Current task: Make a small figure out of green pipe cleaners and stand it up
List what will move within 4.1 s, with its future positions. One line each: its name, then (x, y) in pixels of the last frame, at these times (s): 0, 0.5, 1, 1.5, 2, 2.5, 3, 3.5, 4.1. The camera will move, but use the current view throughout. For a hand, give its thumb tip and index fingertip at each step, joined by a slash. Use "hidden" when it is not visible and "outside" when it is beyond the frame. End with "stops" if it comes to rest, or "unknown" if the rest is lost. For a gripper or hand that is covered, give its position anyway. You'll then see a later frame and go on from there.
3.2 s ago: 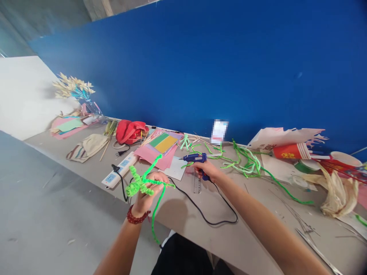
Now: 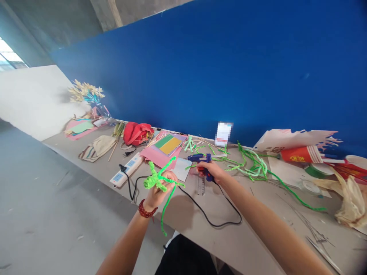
green pipe cleaner figure: (157, 179) (172, 190) (158, 169) (167, 166) (171, 165) (169, 161) (171, 158) (179, 158) (179, 157)
blue hot glue gun: (202, 159) (201, 159) (200, 158) (209, 158) (218, 162) (217, 163) (216, 165) (215, 165) (212, 166)
left hand: (175, 182)/(174, 182) (186, 190)/(185, 189) (170, 173)/(170, 176) (178, 177)/(178, 178) (181, 177)/(181, 177) (177, 178)/(177, 176) (181, 166)/(179, 169) (190, 168)/(188, 168) (187, 167)/(185, 169)
right hand: (197, 166)/(200, 168) (195, 165)/(198, 167) (195, 165)/(197, 168) (205, 166)/(207, 169) (213, 171)/(214, 174) (213, 171)/(215, 174) (212, 173)/(213, 176) (211, 174)/(212, 178) (209, 174)/(209, 177)

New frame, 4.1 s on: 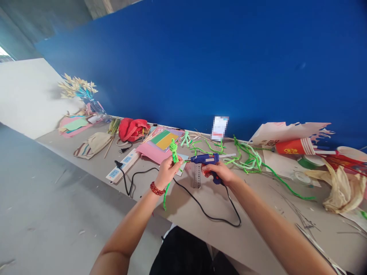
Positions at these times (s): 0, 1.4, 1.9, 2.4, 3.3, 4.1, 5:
green pipe cleaner figure: (175, 151) (175, 150) (167, 148) (168, 147) (180, 155) (160, 153) (187, 160)
blue hot glue gun: (208, 160) (206, 158) (213, 154) (212, 153) (209, 157) (209, 153) (203, 147)
left hand: (183, 161)/(181, 164) (184, 161)/(181, 163) (174, 155)/(172, 157) (177, 156)/(175, 157) (183, 161)/(185, 162) (174, 157)/(176, 157) (202, 168)/(200, 169)
right hand: (204, 168)/(205, 170) (202, 168)/(204, 169) (211, 162)/(210, 164) (210, 159)/(208, 164) (206, 165)/(205, 169) (206, 154)/(203, 163) (207, 150)/(194, 154)

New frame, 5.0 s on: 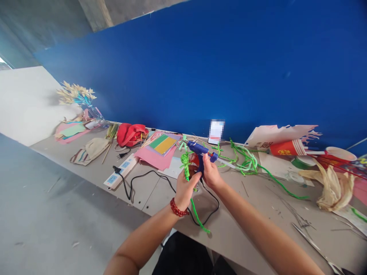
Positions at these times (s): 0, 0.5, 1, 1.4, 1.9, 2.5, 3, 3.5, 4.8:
green pipe cleaner figure: (186, 163) (164, 163) (162, 159) (160, 157) (150, 160) (121, 164) (122, 166) (127, 166) (212, 166)
blue hot glue gun: (201, 150) (208, 154) (208, 159) (200, 161) (191, 167) (181, 156) (171, 171) (169, 170) (172, 171)
left hand: (200, 171)/(198, 172) (179, 164)/(181, 167) unknown
right hand: (204, 154)/(192, 158) (210, 155)/(200, 164) (199, 167)/(200, 168) (193, 168)/(196, 172) (185, 174)/(188, 177) (177, 162)/(174, 162) (177, 182)/(174, 167) (172, 178)/(169, 173) (232, 179)/(229, 178)

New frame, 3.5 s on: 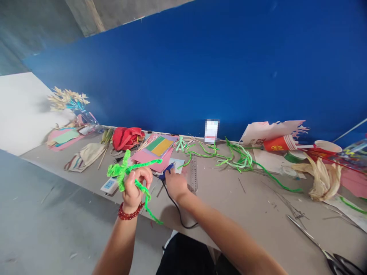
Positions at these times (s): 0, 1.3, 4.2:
green pipe cleaner figure: (124, 170) (208, 165) (207, 173)
left hand: (133, 172)/(147, 185) (221, 169)/(222, 177) (224, 178)/(222, 181)
right hand: (170, 180)/(167, 175) (228, 177)/(225, 176) (233, 174)/(233, 180)

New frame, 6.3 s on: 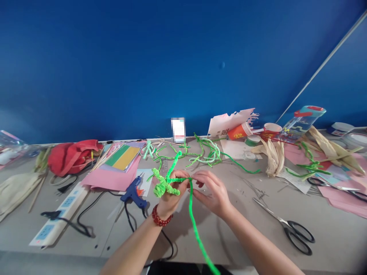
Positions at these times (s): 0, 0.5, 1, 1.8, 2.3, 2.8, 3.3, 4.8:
green pipe cleaner figure: (167, 183) (170, 190) (173, 190) (169, 181) (165, 193) (165, 195) (162, 184) (170, 192)
left hand: (188, 180)/(186, 180) (192, 185)/(192, 184) (194, 186)/(190, 184) (190, 186)/(190, 186) unknown
right hand: (194, 189)/(191, 178) (196, 182)/(199, 186) (197, 179)/(202, 187) (197, 189)/(194, 179) (196, 187)/(197, 183) (195, 186)/(196, 191) (198, 185)/(194, 177) (197, 182)/(202, 188)

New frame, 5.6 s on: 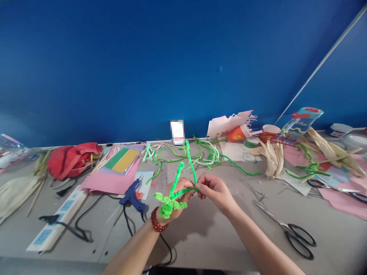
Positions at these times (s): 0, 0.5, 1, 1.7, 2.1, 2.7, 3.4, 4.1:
green pipe cleaner figure: (171, 201) (169, 193) (169, 179) (165, 185) (164, 185) (157, 188) (161, 196) (157, 192)
right hand: (195, 185)/(200, 190) (199, 189)/(193, 188) (198, 188)/(192, 188) (198, 189)/(191, 184) (200, 190)/(193, 185) (196, 194)/(189, 195) (199, 188)/(194, 187) (193, 188)/(193, 193)

